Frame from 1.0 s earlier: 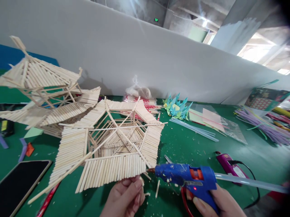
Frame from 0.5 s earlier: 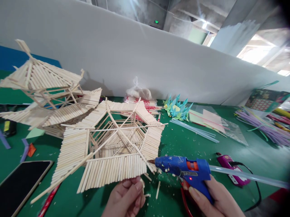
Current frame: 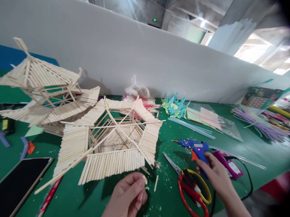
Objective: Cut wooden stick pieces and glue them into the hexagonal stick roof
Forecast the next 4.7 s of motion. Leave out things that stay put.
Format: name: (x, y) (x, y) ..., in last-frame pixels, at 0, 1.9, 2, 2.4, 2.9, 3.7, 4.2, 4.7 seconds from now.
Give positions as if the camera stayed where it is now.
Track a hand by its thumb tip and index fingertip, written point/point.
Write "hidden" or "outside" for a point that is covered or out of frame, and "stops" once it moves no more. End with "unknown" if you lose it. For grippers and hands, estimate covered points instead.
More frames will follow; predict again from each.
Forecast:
blue hot glue gun: (197, 149) (191, 154) stops
right hand: (197, 158)/(198, 156) (146, 165)/(143, 161) (146, 165)/(143, 160) (147, 166)/(143, 160) (150, 165)/(145, 161) (151, 166)/(146, 157) (148, 167)/(143, 161) (150, 167)/(143, 158)

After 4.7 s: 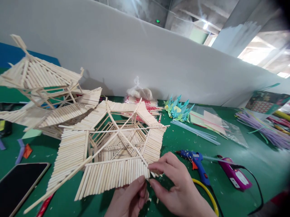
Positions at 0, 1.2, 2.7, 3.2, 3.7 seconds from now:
right hand: (155, 180)/(148, 169) (153, 178)/(147, 172) (174, 173)/(173, 164) outside (176, 194)/(169, 182)

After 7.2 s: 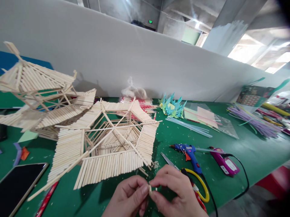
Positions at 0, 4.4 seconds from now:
short wooden stick piece: (150, 189) (154, 160)
right hand: (153, 189)/(149, 187) (157, 163)/(153, 159)

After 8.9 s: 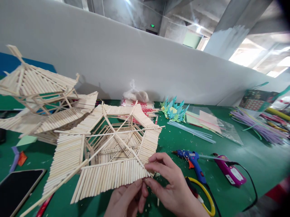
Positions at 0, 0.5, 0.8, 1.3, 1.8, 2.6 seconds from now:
short wooden stick piece: (147, 173) (147, 174) (164, 176) (153, 197) (148, 197) hidden
right hand: (149, 180)/(144, 170) (150, 177)/(144, 169) (163, 180)/(162, 171) (157, 202)/(153, 194) (152, 200)/(147, 192) (158, 166)/(155, 165)

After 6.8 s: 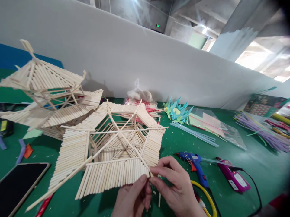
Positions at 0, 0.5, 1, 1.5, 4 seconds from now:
left hand: (149, 176)/(150, 178) (148, 173)/(148, 178) (151, 174)/(149, 178) (150, 174)/(150, 183) (152, 175)/(151, 185)

